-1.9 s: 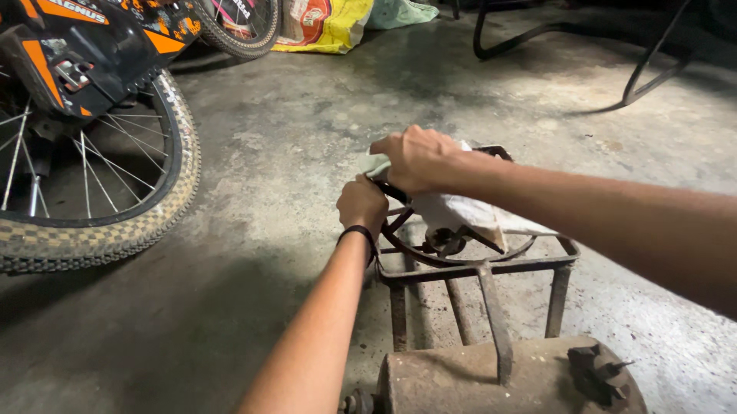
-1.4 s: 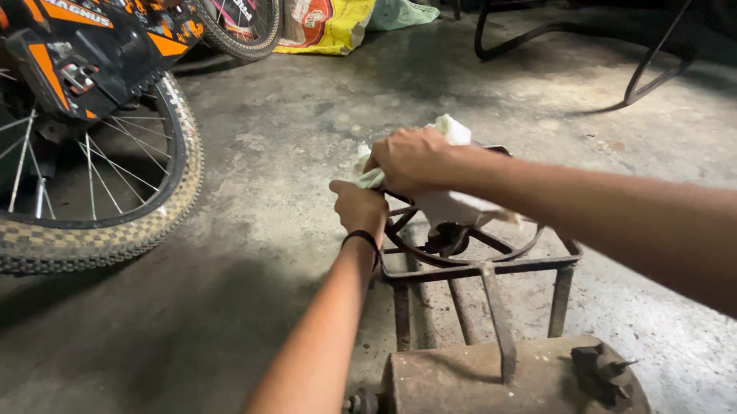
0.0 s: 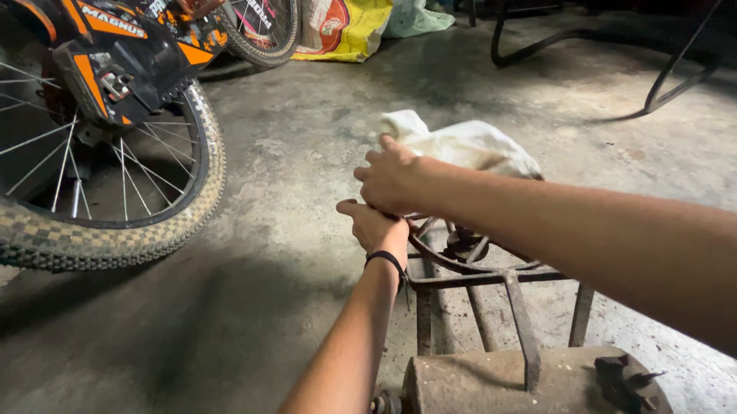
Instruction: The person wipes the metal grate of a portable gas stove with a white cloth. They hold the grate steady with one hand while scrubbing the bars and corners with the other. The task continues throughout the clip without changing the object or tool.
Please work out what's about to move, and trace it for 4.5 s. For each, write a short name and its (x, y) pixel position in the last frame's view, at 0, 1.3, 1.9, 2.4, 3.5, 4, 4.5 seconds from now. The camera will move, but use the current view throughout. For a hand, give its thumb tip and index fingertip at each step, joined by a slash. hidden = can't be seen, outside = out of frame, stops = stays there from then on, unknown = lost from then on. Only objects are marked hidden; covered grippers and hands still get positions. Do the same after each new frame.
white cloth: (458, 147) (466, 140) (473, 156) (470, 170) (540, 195) (554, 138) (569, 225)
left hand: (397, 211)/(361, 201) (388, 216)/(359, 199) (385, 213)/(354, 197) (386, 211)/(357, 192) (477, 182)/(451, 155) (484, 195)/(458, 170) (480, 211)/(459, 168)
right hand: (383, 211)/(379, 203) (405, 185)/(378, 178) (409, 197)/(382, 193) (413, 195)/(379, 187) (493, 192)/(456, 167) (502, 150)/(470, 153) (519, 206)/(494, 191)

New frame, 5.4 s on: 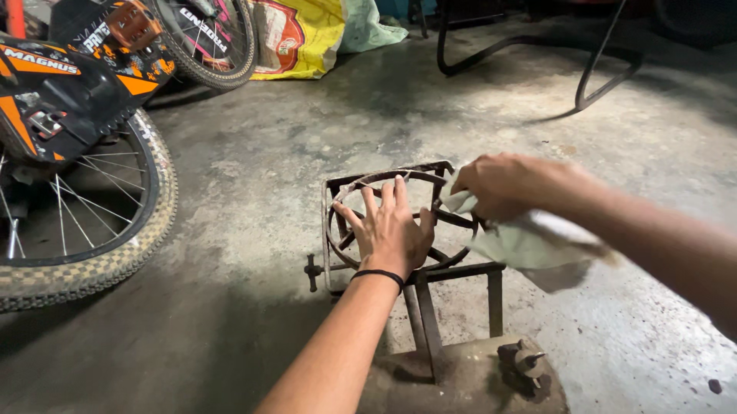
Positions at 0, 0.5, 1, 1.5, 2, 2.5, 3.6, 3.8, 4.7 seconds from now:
white cloth: (524, 238) (501, 227) (503, 227) (529, 240) (533, 234) (531, 236) (519, 235) (541, 244) (508, 239)
left hand: (428, 211)/(392, 175) (441, 205)/(414, 166) (439, 220)/(429, 192) (435, 226)/(425, 193) (435, 215)/(424, 184) (418, 234)/(408, 177) (411, 230)/(404, 173) (405, 225)/(406, 173) (421, 231)/(429, 184)
right hand: (460, 204)/(462, 209) (472, 203)/(432, 190) (454, 221)/(438, 180) (479, 197)/(444, 185) (484, 194)/(451, 159) (481, 199)/(438, 188) (469, 204)/(434, 191) (487, 221)/(451, 211) (498, 209)/(452, 198)

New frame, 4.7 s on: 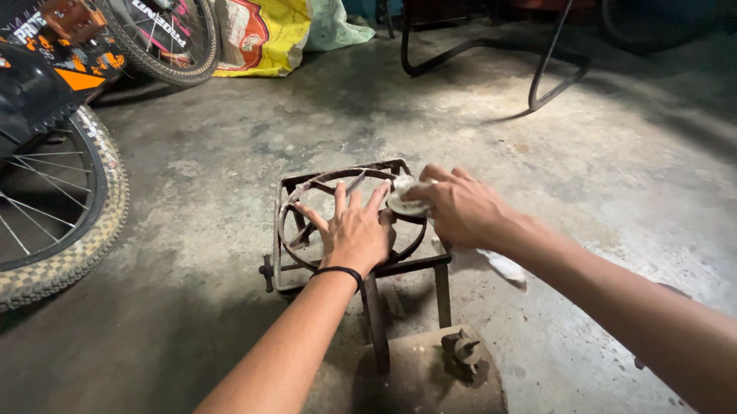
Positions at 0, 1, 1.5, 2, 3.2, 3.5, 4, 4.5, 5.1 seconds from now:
white cloth: (455, 236) (466, 236) (453, 232) (451, 229) (499, 245) (426, 216) (444, 218) (467, 228) (455, 238)
left hand: (375, 230)/(383, 185) (375, 222)/(371, 172) (379, 230)/(365, 171) (384, 217)/(359, 169) (364, 226)/(367, 168) (367, 223)/(361, 170) (366, 221)/(359, 169) (386, 219)/(387, 179) (401, 217)/(396, 193)
right hand: (444, 208)/(404, 198) (423, 210)/(394, 202) (434, 210)/(394, 201) (442, 213)/(393, 199) (439, 219)/(402, 219) (437, 207)/(381, 201) (415, 199)/(382, 195) (440, 202)/(405, 188) (415, 204)/(404, 166)

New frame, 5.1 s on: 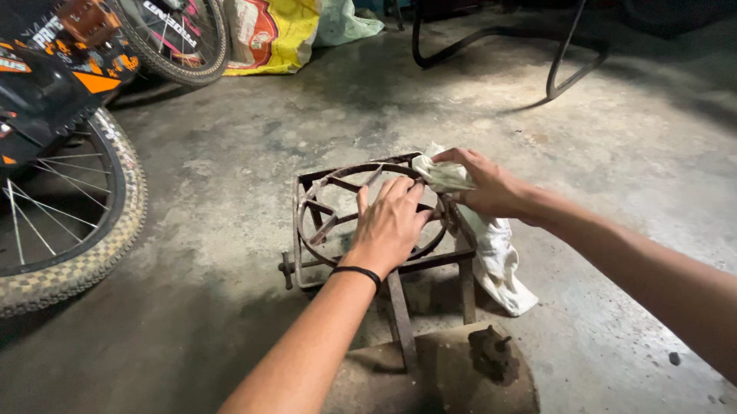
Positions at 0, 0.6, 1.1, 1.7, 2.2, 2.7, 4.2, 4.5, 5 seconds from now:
white cloth: (484, 232) (492, 235) (488, 235) (508, 233) (499, 221) (489, 223) (453, 231) (457, 233) (441, 220)
left hand: (426, 211)/(419, 186) (431, 212)/(420, 203) (418, 209)/(415, 193) (406, 211)/(415, 176) (390, 207)/(393, 156) (395, 212)/(386, 151) (356, 221)/(350, 173) (353, 218)/(355, 174) (347, 216)/(347, 174)
right hand: (441, 198)/(428, 158) (468, 213)/(441, 182) (460, 211)/(437, 175) (465, 216)/(441, 193) (467, 205)/(430, 195) (461, 196)/(418, 191) (402, 173)/(360, 166) (395, 212)/(371, 213) (379, 196)/(351, 175)

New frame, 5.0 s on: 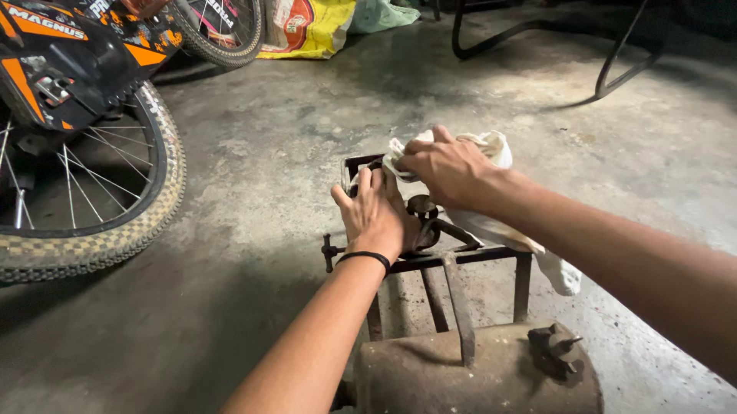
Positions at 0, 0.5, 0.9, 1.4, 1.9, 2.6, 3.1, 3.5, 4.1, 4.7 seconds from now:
white cloth: (489, 213) (482, 204) (485, 189) (492, 198) (500, 197) (508, 197) (516, 192) (493, 180) (456, 201) (486, 195)
left hand: (387, 203)/(390, 160) (403, 196)/(380, 151) (403, 206)/(382, 160) (410, 204)/(381, 160) (403, 201)/(383, 160) (390, 187)/(367, 151) (386, 191)/(366, 158) (399, 200)/(363, 155) (410, 196)/(347, 145) (388, 202)/(346, 162)
right hand: (425, 185)/(397, 161) (426, 167)/(395, 162) (439, 149)/(423, 138) (442, 145)/(414, 135) (429, 150)/(409, 142) (447, 167)/(426, 155) (469, 162)/(450, 146) (453, 129)/(426, 113) (403, 174)/(377, 152) (434, 164)/(420, 163)

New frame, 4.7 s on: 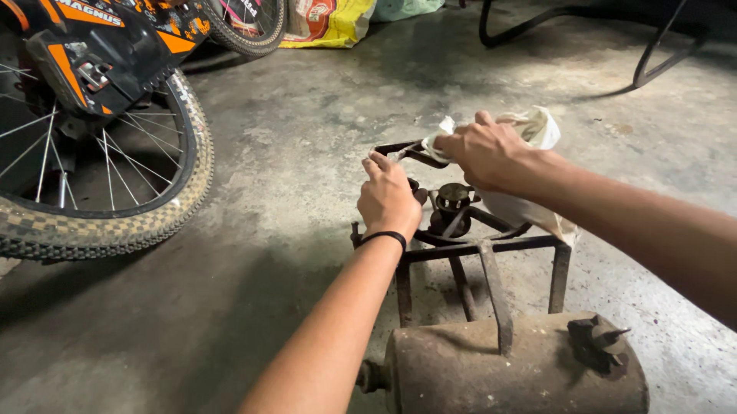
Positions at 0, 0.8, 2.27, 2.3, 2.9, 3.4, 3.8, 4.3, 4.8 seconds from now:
white cloth: (516, 184) (480, 211) (591, 237) (604, 230) (606, 246) (576, 244) (531, 258) (521, 242) (547, 242)
left hand: (413, 191)/(370, 149) (374, 154)/(381, 178) (429, 225)/(432, 202) (428, 225)/(432, 203) (423, 222)/(424, 208) (418, 227)/(425, 212) (427, 227)/(432, 179) (426, 242)/(425, 179) (445, 219)/(424, 171)
right hand: (461, 152)/(446, 151) (429, 197)/(398, 193) (541, 237)/(489, 215) (558, 233)/(505, 214) (557, 258)/(505, 236) (537, 255)/(488, 229) (506, 262)/(461, 246) (503, 245)/(461, 219) (503, 226)/(467, 207)

